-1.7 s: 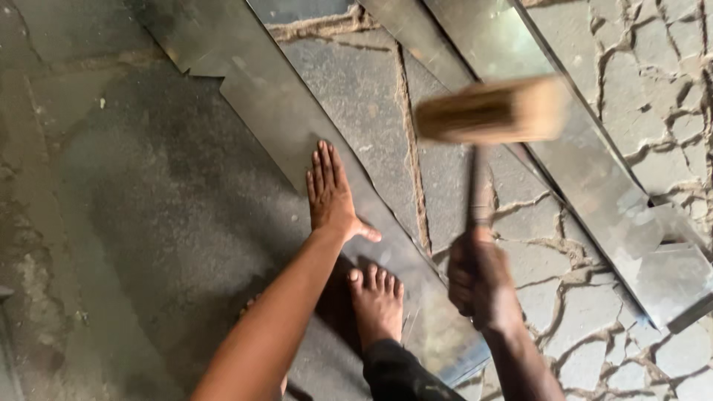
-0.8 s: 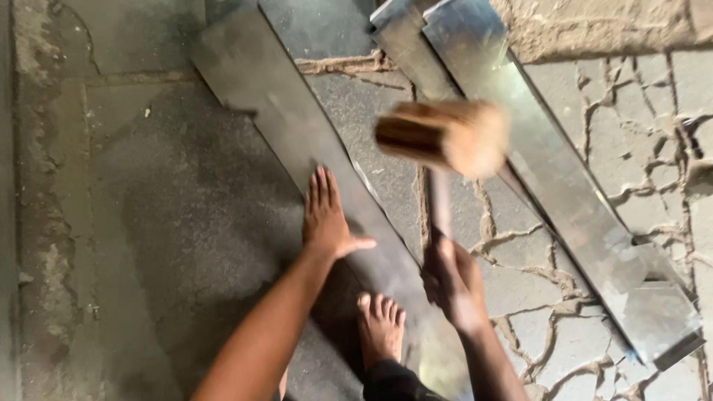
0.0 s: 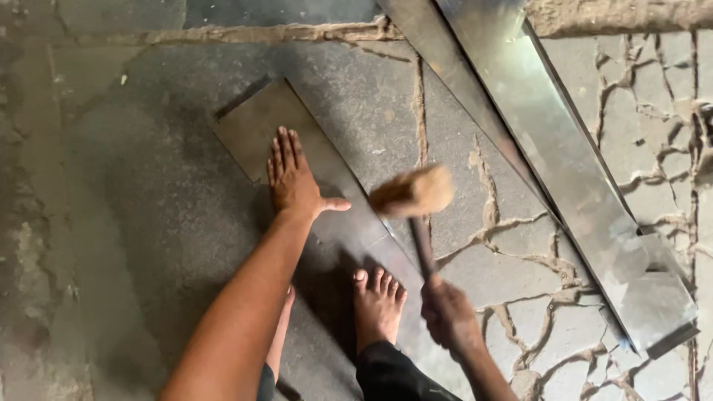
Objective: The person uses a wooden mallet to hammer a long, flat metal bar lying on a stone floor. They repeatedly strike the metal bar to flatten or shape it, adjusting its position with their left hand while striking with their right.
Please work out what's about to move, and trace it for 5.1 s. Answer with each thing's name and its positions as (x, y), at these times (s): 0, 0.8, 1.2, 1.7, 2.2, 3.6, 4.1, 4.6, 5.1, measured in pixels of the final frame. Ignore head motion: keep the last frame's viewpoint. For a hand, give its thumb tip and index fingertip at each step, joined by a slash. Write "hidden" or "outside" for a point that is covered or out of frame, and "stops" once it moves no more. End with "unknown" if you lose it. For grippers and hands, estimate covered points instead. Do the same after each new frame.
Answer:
wooden mallet: (412, 196) (374, 151) (362, 125) (385, 53) (381, 53) (291, 27) (317, 48) (314, 63) (322, 73)
long notched metal strip: (373, 267) (374, 266) (369, 264) (367, 255) (362, 250) (365, 252) (366, 242) (367, 248) (364, 242)
left hand: (348, 208)/(287, 130) (316, 197)/(269, 109) (313, 193)/(269, 101) (316, 191)/(267, 100) (312, 190)/(263, 97) stops
right hand: (437, 277)/(430, 299) (404, 229)/(402, 257) (399, 196)/(402, 231) (407, 179)/(394, 202) (371, 164)/(366, 182) (332, 113)/(349, 150) (335, 144)/(350, 168) (350, 146)/(365, 178) (345, 158)/(358, 177)

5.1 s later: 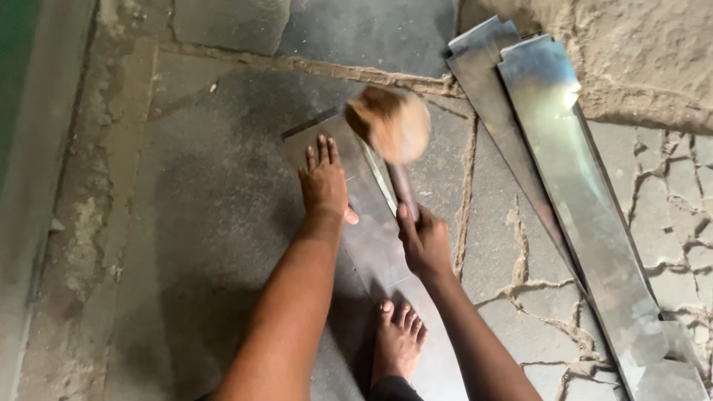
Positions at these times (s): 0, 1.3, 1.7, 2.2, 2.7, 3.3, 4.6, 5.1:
wooden mallet: (389, 128) (419, 168) (435, 200) (488, 265) (431, 250) (500, 320) (513, 305) (496, 184)
long notched metal strip: (396, 284) (402, 287) (402, 291) (403, 291) (401, 295) (408, 295) (382, 242) (350, 184)
left hand: (354, 224)/(329, 135) (359, 228)/(331, 140) (355, 228)/(330, 143) (357, 230)/(332, 145) (358, 232)/(333, 148) (362, 238)/(337, 154) (390, 220)/(352, 150) (372, 249)/(349, 154)
right hand: (398, 202)/(401, 222) (438, 254)/(437, 281) (443, 284)/(441, 307) (467, 313)/(453, 320) (448, 324)/(453, 342) (474, 356)/(471, 363) (504, 383)/outside (450, 256)/(439, 271)

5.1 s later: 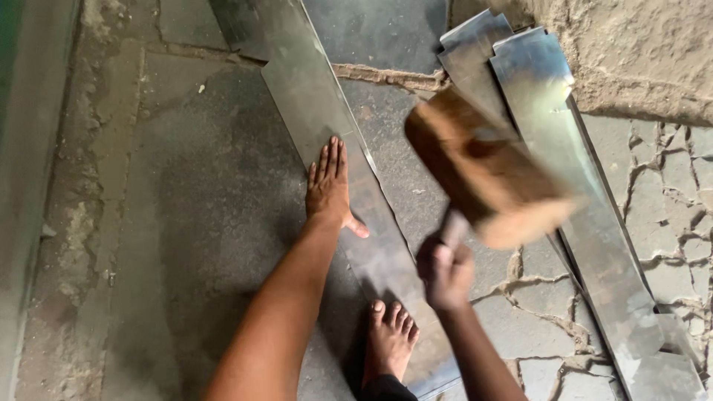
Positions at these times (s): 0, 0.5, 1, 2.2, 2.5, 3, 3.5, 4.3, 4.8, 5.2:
wooden mallet: (485, 173) (386, 160) (420, 143) (480, 205) (448, 208) (508, 257) (462, 292) (456, 237) (412, 142) (398, 164)
long notched metal strip: (340, 173) (334, 168) (334, 162) (340, 155) (340, 168) (340, 161) (331, 157) (296, 71) (291, 65) (291, 75)
left hand: (362, 238)/(338, 142) (358, 235)/(337, 139) (357, 233)/(336, 135) (362, 234)/(341, 137) (360, 233)/(338, 136) (359, 234)/(337, 142) (357, 216)/(351, 165) (357, 224)/(329, 128) (351, 224)/(329, 132) (352, 238)/(330, 139)
right hand: (439, 246)/(428, 260) (408, 222)/(406, 246) (430, 233)/(422, 264) (461, 294)/(449, 313) (449, 291)/(441, 313) (477, 335)/(457, 344) (439, 334)/(434, 341) (442, 317)/(430, 340) (412, 217)/(406, 249) (406, 238)/(409, 265)

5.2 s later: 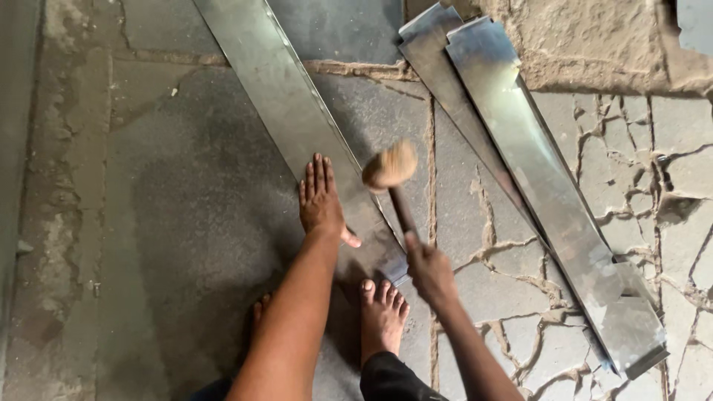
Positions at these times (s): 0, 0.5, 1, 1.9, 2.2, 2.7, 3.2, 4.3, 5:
wooden mallet: (390, 170) (432, 188) (521, 233) (477, 291) (520, 277) (440, 274) (468, 267) (468, 117) (468, 117)
long notched metal strip: (281, 98) (289, 104) (283, 108) (280, 100) (286, 108) (280, 98) (285, 106) (309, 63) (286, 45)
left hand: (355, 244)/(324, 154) (361, 248)/(329, 160) (359, 249)/(328, 162) (358, 246)/(323, 160) (359, 248)/(325, 162) (357, 245)/(323, 160) (358, 245)/(320, 163) (300, 235)/(300, 217) (301, 212)/(279, 205)
right hand: (406, 237)/(411, 262) (436, 272)/(430, 293) (463, 302)/(448, 312) (441, 325)/(440, 328) (473, 334)/(454, 340) (440, 335)/(439, 348) (457, 328)/(458, 345) (393, 207)/(383, 198) (364, 210)/(408, 184)

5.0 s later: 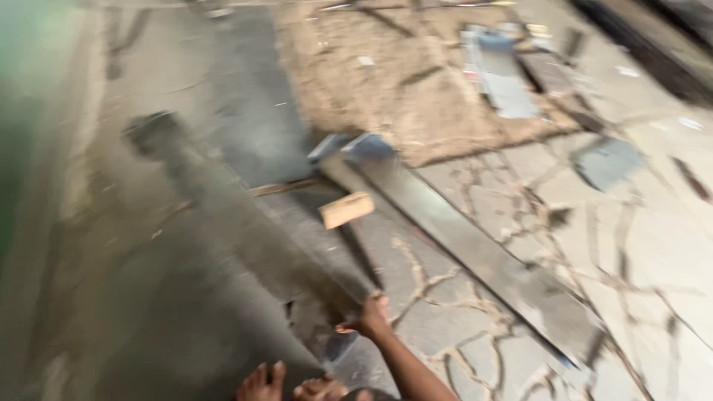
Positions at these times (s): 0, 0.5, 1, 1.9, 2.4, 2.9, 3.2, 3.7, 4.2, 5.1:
wooden mallet: (346, 214) (346, 214) (346, 214) (346, 214) (346, 214) (346, 214) (346, 214) (340, 251) (452, 273) (454, 337)
long notched metal strip: (245, 228) (525, 248) outside outside stops
long notched metal strip: (462, 234) (462, 234) (462, 234) (462, 234) (423, 240) (305, 158) (227, 219) (193, 267) (214, 251) (255, 278)
left hand: (284, 350)/(264, 352) (319, 317)/(305, 313) (321, 313)/(309, 303) (276, 365)/(264, 323) (314, 385)/(305, 342) (347, 222)/(338, 219) (215, 215)/(207, 210) (193, 272)/(180, 266) (248, 295)/(232, 253) (355, 350)/(341, 304)
right hand: (336, 328)/(367, 294) (545, 232)/(525, 225) outside (473, 351)/(483, 338) (505, 313)/(508, 317) (387, 238)/(368, 233) (390, 259)/(390, 239) (355, 299)/(366, 281) (425, 333)/(425, 342) (444, 394)/outside

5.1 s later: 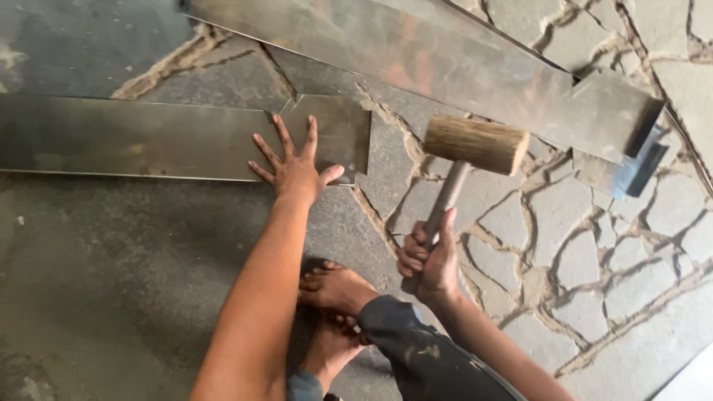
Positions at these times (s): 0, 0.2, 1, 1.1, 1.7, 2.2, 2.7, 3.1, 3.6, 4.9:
wooden mallet: (475, 148) (419, 145) (410, 114) (472, 110) (393, 138) (437, 115) (499, 155) (509, 134) (396, 119) (449, 122)
long notched metal strip: (139, 138) (140, 132) (143, 146) (149, 132) (152, 124) (169, 115) (164, 124) (160, 118) (158, 129) (167, 124)
left hand: (344, 171)/(313, 116) (347, 171)/(316, 114) (338, 176)/(313, 119) (339, 173)/(314, 117) (349, 155)/(321, 95) (354, 156)/(328, 94) (356, 156)/(329, 93) (353, 158)/(328, 96) (349, 167)/(326, 105) (354, 161)/(330, 99)
right hand: (456, 215)/(424, 243) (428, 209)/(401, 243) (408, 189)/(391, 222) (425, 203)/(401, 230) (410, 210)/(397, 234) (430, 216)/(419, 235) (440, 212)/(428, 229) (450, 203)/(430, 222) (426, 188)/(417, 215) (438, 188)/(432, 215)

